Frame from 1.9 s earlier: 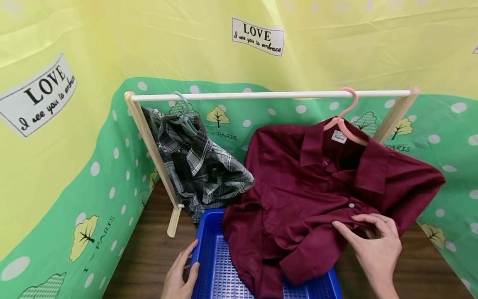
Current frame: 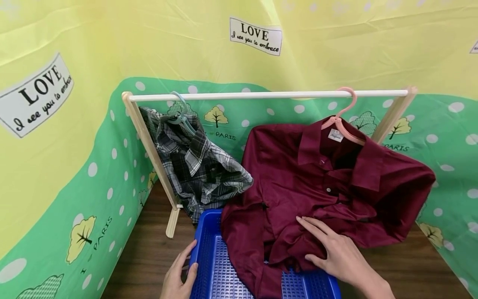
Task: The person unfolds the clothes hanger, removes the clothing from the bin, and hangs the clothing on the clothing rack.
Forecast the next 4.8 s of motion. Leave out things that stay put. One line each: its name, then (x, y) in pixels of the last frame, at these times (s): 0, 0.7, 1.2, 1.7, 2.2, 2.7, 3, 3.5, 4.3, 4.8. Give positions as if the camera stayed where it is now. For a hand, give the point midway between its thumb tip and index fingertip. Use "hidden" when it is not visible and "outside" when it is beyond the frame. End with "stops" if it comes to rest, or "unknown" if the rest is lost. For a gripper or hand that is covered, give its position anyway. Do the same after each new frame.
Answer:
right hand: (309, 241) (331, 222) (349, 220) (340, 222) (303, 259) (307, 236) (323, 221) (327, 222) (285, 259) (271, 277)

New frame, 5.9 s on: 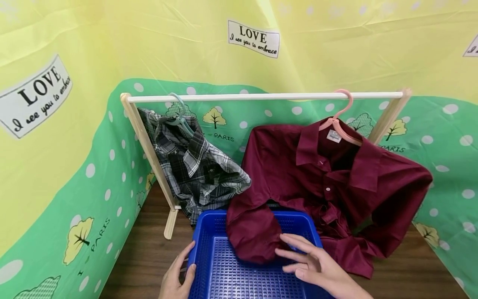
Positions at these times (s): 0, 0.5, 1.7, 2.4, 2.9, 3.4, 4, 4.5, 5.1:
right hand: (296, 250) (320, 243) (336, 226) (319, 235) (295, 246) (303, 231) (321, 214) (322, 213) (316, 212)

